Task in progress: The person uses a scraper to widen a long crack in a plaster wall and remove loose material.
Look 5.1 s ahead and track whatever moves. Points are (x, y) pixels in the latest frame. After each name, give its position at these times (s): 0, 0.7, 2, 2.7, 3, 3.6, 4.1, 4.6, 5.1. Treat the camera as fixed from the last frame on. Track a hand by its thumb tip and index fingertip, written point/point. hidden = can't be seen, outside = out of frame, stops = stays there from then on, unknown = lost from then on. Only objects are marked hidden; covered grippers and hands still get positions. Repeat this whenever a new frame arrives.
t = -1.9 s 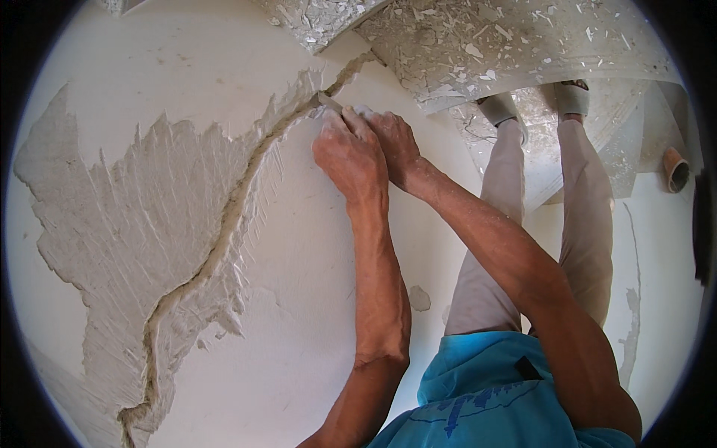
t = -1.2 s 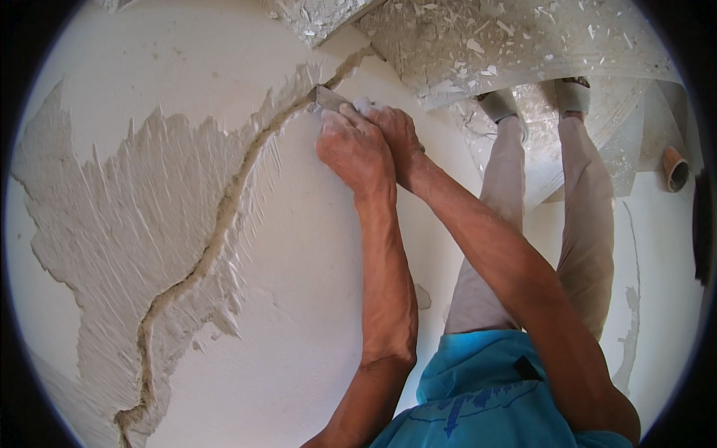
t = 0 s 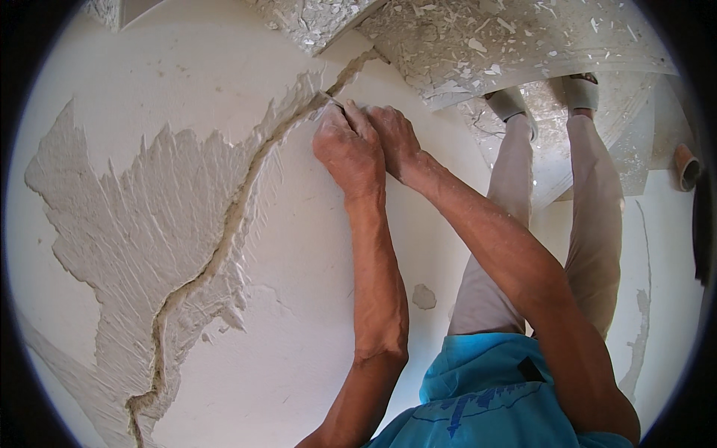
metal scraper with black and yellow handle: (339, 106) (336, 88) (339, 93) (352, 92) (339, 94) (340, 98) (339, 84) (343, 111) (339, 112)
left hand: (348, 105)/(349, 124) (350, 88)/(350, 101) (347, 92)/(351, 109) (362, 91)/(365, 109) (348, 94)/(353, 116) (349, 97)/(352, 112) (346, 84)/(349, 100) (354, 114)/(359, 135) (348, 117)/(355, 138)
right hand: (348, 129)/(360, 126) (355, 114)/(359, 108) (351, 121)/(358, 114) (366, 117)/(375, 116) (357, 121)/(366, 120) (363, 116)/(371, 113) (359, 113)/(367, 101) (353, 138)/(365, 133) (347, 138)/(364, 132)

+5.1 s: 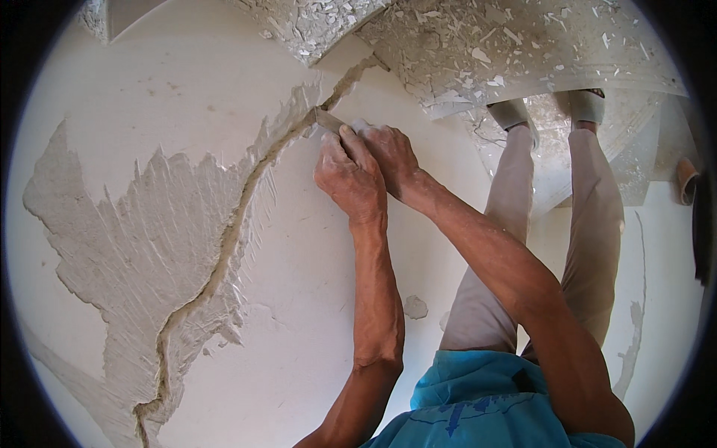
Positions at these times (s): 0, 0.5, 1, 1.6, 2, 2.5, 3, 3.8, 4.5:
metal scraper with black and yellow handle: (336, 124) (350, 116) (337, 112) (335, 105) (354, 76) (370, 114) (353, 108) (360, 94) (364, 92)
left hand: (345, 131)/(351, 153) (351, 125)/(357, 142) (346, 114)/(345, 132) (345, 107)/(348, 123) (353, 77)/(352, 92) (463, 222)/(455, 204) (519, 245)/(512, 224) (523, 236)/(513, 219) (526, 234)/(516, 222)
right hand: (344, 150)/(361, 143) (366, 132)/(376, 128) (360, 135)/(366, 136) (345, 137)/(355, 132) (364, 105)/(372, 104) (382, 126)/(389, 125) (373, 120)/(377, 121) (376, 109)/(379, 108) (375, 101)/(382, 98)

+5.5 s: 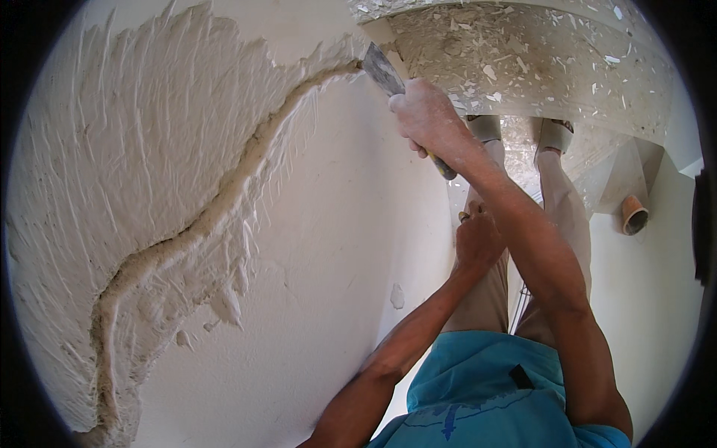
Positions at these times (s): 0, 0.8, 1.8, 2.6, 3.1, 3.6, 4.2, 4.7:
metal scraper with black and yellow handle: (397, 91) (468, 88) (441, 90) (401, 86) (390, 61) (401, 82) (385, 69) (405, 88)
right hand: (396, 104)/(401, 113) (472, 103)/(476, 110) (443, 109)/(446, 112) (406, 105)/(421, 115) (399, 89)/(409, 99) (401, 105)/(418, 117) (378, 105)/(392, 112) (406, 105)/(415, 116)

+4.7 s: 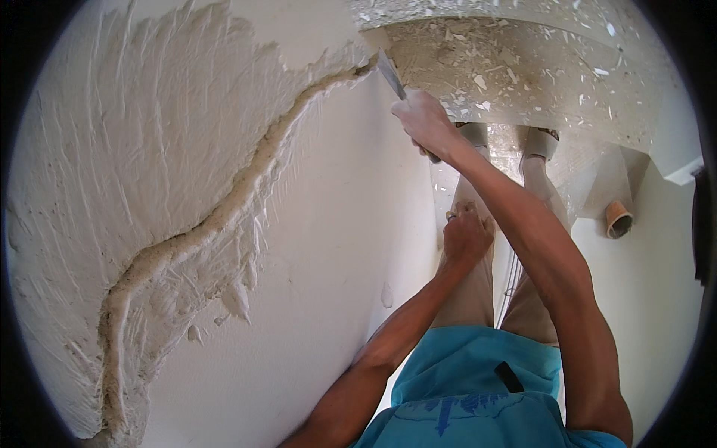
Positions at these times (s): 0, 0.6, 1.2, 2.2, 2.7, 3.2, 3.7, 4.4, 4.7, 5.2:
metal scraper with black and yellow handle: (401, 94) (397, 104) (399, 100) (389, 104) (396, 103) (395, 100) (395, 70) (398, 96) (403, 93) (397, 91)
right hand: (401, 111)/(409, 122) (399, 121)/(409, 130) (401, 121)/(412, 133) (395, 127)/(405, 138) (401, 120)/(405, 128) (398, 125)/(408, 135) (399, 94)/(406, 96) (401, 113)/(407, 116) (405, 106)/(412, 112) (396, 104)/(401, 107)

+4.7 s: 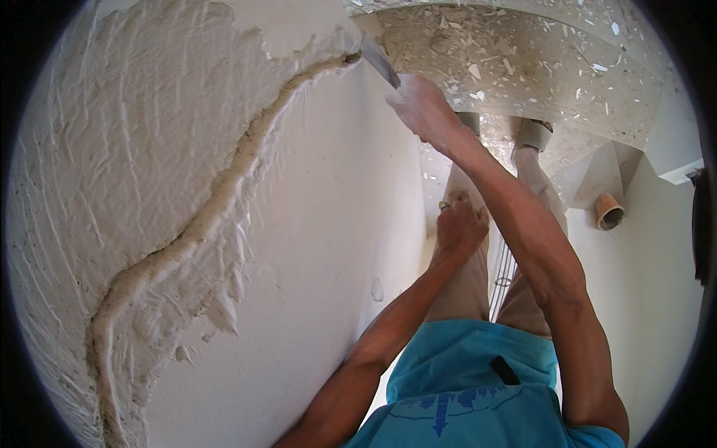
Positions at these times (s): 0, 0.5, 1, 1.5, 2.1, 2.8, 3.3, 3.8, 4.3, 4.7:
metal scraper with black and yellow handle: (394, 81) (388, 79) (386, 66) (377, 84) (378, 72) (379, 68) (377, 63) (377, 61) (378, 66) (381, 66)
right hand: (396, 94)/(403, 101) (387, 92)/(392, 96) (395, 87)/(399, 87) (389, 96)/(394, 97) (398, 92)/(401, 92) (394, 90)/(398, 90) stops

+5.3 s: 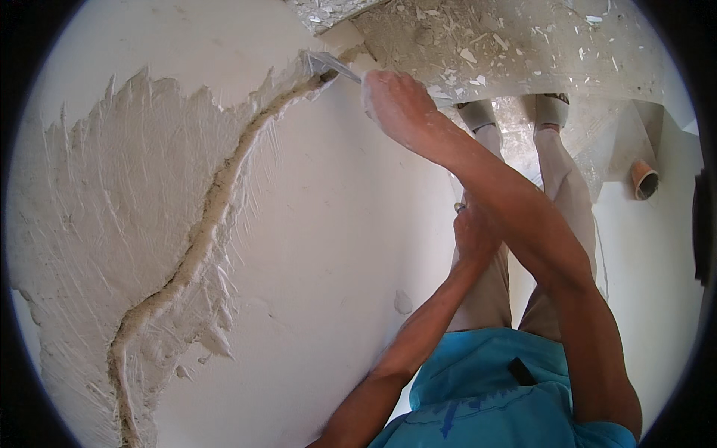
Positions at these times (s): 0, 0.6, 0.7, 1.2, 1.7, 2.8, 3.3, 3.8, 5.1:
metal scraper with black and yellow handle: (355, 78) (356, 78) (358, 73) (374, 93) (375, 100) (362, 86) (415, 113) (336, 100) (329, 81)
left hand: (500, 211)/(492, 204) (500, 211)/(490, 199) (502, 214)/(492, 203) (498, 211)/(482, 201) (499, 207)/(484, 204) (495, 208)/(486, 200) (422, 160)/(415, 154) (340, 90)/(330, 110) (337, 68)/(334, 86)
right hand: (377, 99)/(380, 99) (378, 97)/(381, 98) (376, 91)/(380, 92) (387, 102)/(396, 104) (376, 117)/(395, 133) (365, 106)/(371, 104) (420, 131)/(412, 91) (367, 145)/(356, 114) (350, 118)/(354, 117)

